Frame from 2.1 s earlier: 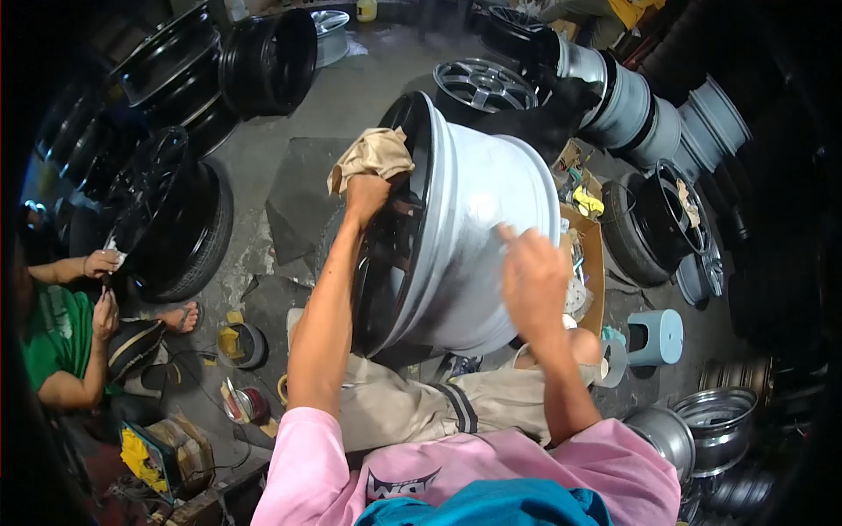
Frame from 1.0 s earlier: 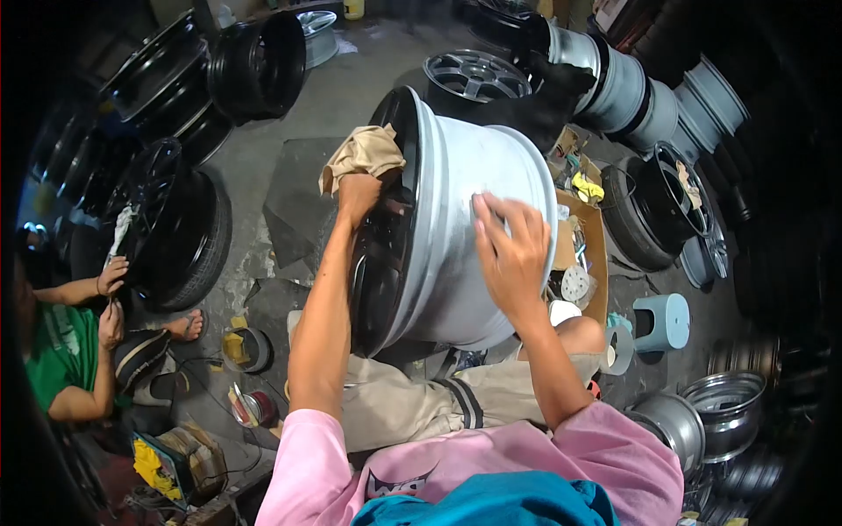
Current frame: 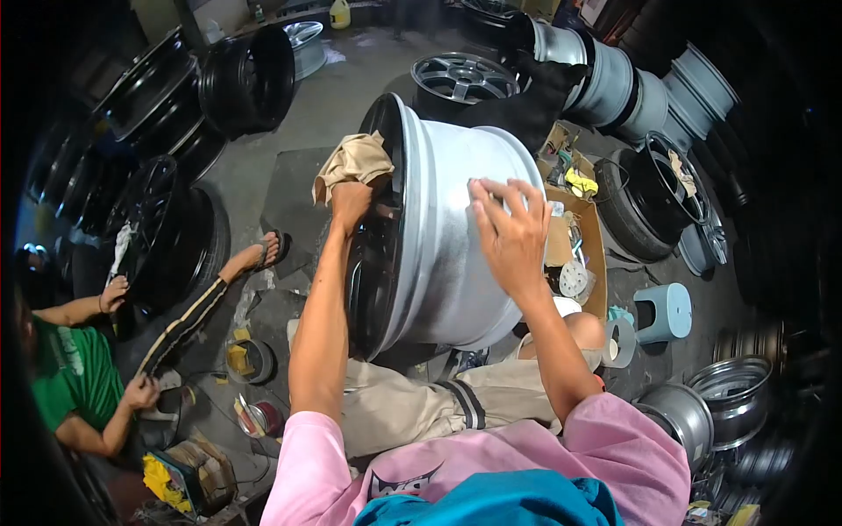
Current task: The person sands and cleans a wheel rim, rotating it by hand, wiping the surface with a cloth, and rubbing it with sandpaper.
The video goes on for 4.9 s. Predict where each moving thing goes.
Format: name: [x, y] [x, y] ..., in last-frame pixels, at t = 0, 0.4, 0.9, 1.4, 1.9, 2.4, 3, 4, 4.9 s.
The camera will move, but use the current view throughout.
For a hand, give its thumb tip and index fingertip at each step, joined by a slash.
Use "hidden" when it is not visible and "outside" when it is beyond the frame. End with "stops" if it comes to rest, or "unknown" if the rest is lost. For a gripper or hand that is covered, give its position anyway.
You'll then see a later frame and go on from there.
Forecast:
tan wiping cloth: [353, 163] [354, 163] [355, 161] [354, 162] [354, 162] [354, 164] [353, 163] [294, 121] [465, 316]
dark grey sandpaper piece: [472, 188] [457, 209] [453, 207] [458, 213] [450, 206] [456, 213] [452, 214] [470, 199] [571, 302]
left hand: [361, 195]/[357, 204] [363, 188]/[360, 196] [361, 195]/[358, 201] [363, 194]/[361, 201] [369, 190]/[368, 194] [363, 192]/[359, 197] [361, 189]/[358, 194] [314, 134]/[302, 111] [478, 324]/[478, 292]
right hand: [478, 211]/[477, 186] [458, 236]/[452, 216] [470, 220]/[463, 198] [464, 236]/[458, 217] [457, 232]/[449, 213] [455, 240]/[453, 218] [454, 234]/[449, 213] [475, 217]/[473, 202] [580, 309]/[571, 299]

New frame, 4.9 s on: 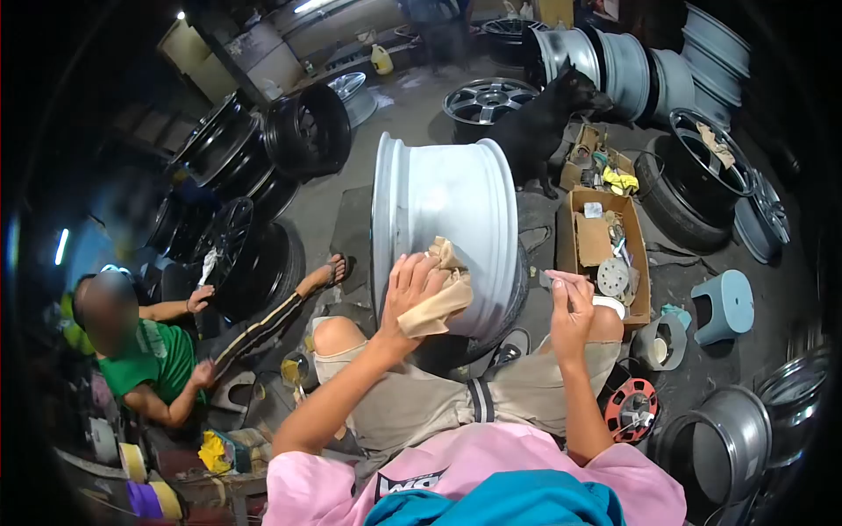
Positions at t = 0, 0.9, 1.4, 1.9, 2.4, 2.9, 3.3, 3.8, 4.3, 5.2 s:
black and grey wheel rim: [445, 234] [445, 234] [445, 234] [433, 235] [452, 232] [450, 237] [425, 232] [439, 236] [454, 233] [430, 232]
tan wiping cloth: [439, 292] [468, 368] [302, 246] [382, 259] [398, 286] [375, 294] [345, 266] [353, 253] [403, 278] [350, 302]
dark grey sandpaper piece: [549, 279] [542, 288] [527, 276] hidden hidden hidden hidden hidden hidden hidden
left hand: [455, 301]/[447, 271] [446, 367]/[456, 342] [290, 257]/[293, 236] [357, 265]/[366, 262] [391, 289]/[402, 291] [374, 290]/[383, 285] [350, 271]/[356, 268] [339, 259]/[346, 266] [383, 269]/[391, 277] [361, 276]/[386, 280]
right hand: [558, 284]/[550, 276] [554, 285]/[543, 283] [538, 277]/[528, 272] [527, 283]/[525, 276] [506, 316]/[502, 327] [495, 264]/[504, 289] [465, 179]/[480, 214] [472, 258]/[484, 262] [477, 330]/[480, 329] [468, 180]/[488, 215]

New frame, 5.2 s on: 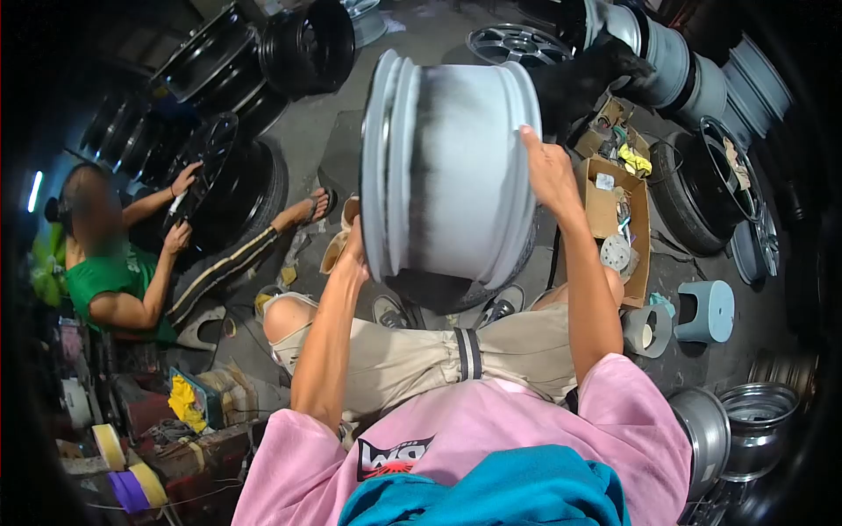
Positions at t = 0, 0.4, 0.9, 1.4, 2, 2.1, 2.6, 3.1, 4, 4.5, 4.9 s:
tan wiping cloth: [342, 237] [343, 243] [300, 180] [352, 268] [338, 303] [337, 308] [329, 329] stops
dark grey sandpaper piece: hidden hidden [576, 193] [480, 192] [319, 269] [255, 266] [301, 378] hidden hidden hidden hidden
small white paper scrap: hidden hidden hidden hidden hidden hidden [339, 390] [339, 390] [338, 388] [343, 380] [346, 375]
left hand: [365, 210]/[392, 217] [373, 219]/[396, 222] [290, 197]/[293, 178] [331, 288]/[325, 272] [300, 293]/[298, 291] [259, 291]/[258, 292] [306, 381]/[307, 386] [367, 377]/[366, 389] [329, 384]/[338, 386] [350, 351]/[343, 357] [354, 365]/[345, 367]
right hand: [527, 128]/[535, 169] [549, 191]/[538, 211] [591, 190]/[576, 189] [498, 180]/[488, 191] [329, 243]/[342, 251] [342, 207]/[350, 208] [419, 126]/[434, 105] [427, 124]/[444, 107] [435, 123]/[447, 108] stops

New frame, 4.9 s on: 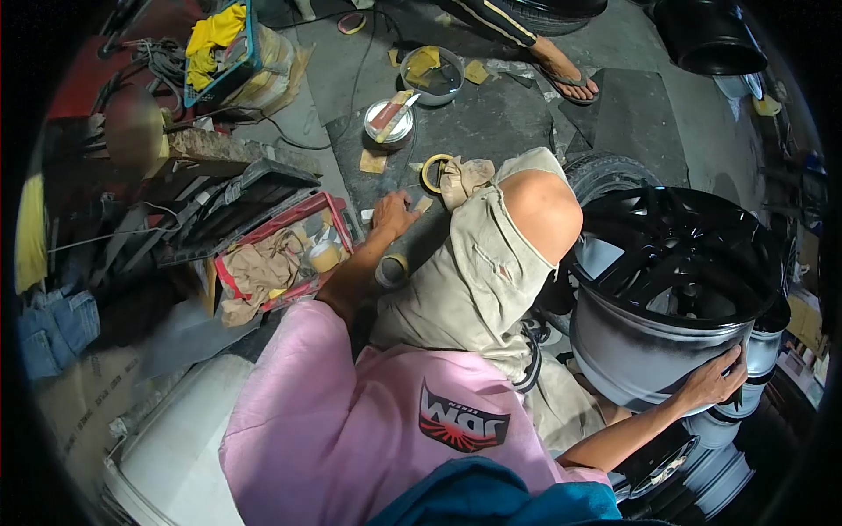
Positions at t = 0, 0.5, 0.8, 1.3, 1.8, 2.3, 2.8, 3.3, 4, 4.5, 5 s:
black and grey wheel rim: [671, 295] [669, 296] [669, 296] [669, 296] [670, 297] [673, 303] [699, 331] stops
tan and white sandpaper sheet: hidden hidden hidden hidden [293, 232] [338, 206] [614, 373] [614, 384] [631, 395] [650, 384] [712, 369]
small white paper scrap: [405, 214] [412, 210] [389, 225] [389, 225] [389, 225] [389, 225] hidden hidden hidden hidden hidden
left hand: [419, 213]/[408, 201] [415, 212]/[407, 218] [315, 242]/[311, 248] [334, 233]/[334, 228] [297, 224]/[296, 221] [324, 205]/[327, 200] [608, 338]/[617, 339] [623, 366]/[620, 360] [629, 397]/[636, 372] [638, 380]/[642, 370] [763, 331]/[763, 304]

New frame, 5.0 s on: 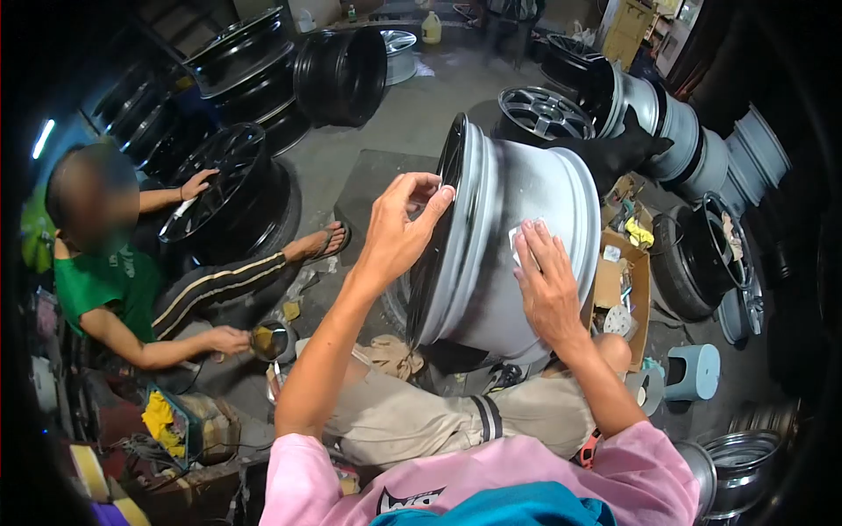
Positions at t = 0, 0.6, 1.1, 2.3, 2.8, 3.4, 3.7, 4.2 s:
black and grey wheel rim: [507, 239] [491, 234] [487, 238] [495, 236] [495, 239] [489, 241] [493, 242] [497, 238]
tan and white sandpaper sheet: [517, 245] hidden hidden hidden hidden hidden [442, 129] [428, 308]
left hand: [450, 192]/[435, 183] [443, 190]/[450, 195] [445, 195]/[446, 207] [411, 200]/[413, 219] [410, 229]/[399, 249] [408, 241]/[396, 257] [399, 251]/[387, 263] [387, 254]/[375, 267]
right hand: [522, 264]/[520, 234] [496, 231]/[487, 197] [518, 143]/[519, 145] [582, 267]/[580, 245] [467, 247]/[466, 216] [445, 174]/[444, 156] [447, 135]/[451, 125] [432, 341]/[415, 327]

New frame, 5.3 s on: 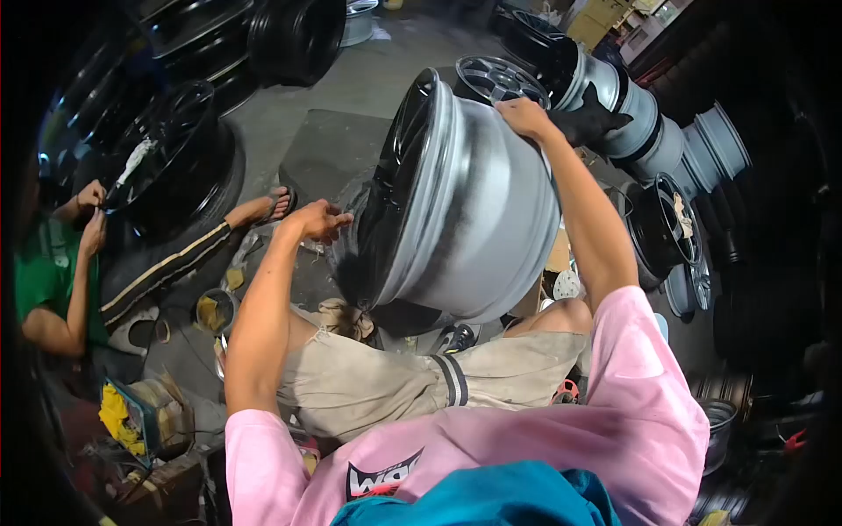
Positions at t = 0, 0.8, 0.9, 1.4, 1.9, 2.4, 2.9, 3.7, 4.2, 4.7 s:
left hand: [353, 217]/[343, 224] [356, 207]/[344, 219] [361, 207]/[348, 221] [358, 207]/[342, 222] [343, 226]/[330, 245] [341, 237]/[333, 244] [358, 227]/[344, 231] [367, 211]/[376, 225] [388, 262]/[392, 265] [380, 211]/[364, 225]
right hand: [495, 102]/[500, 112] [495, 108]/[502, 113] [539, 177]/[539, 157] [510, 105]/[512, 114] [522, 110]/[522, 111] [506, 356]/[504, 335] [487, 327]/[481, 321] [470, 321]/[469, 330] [556, 244]/[550, 261] [523, 194]/[522, 172]

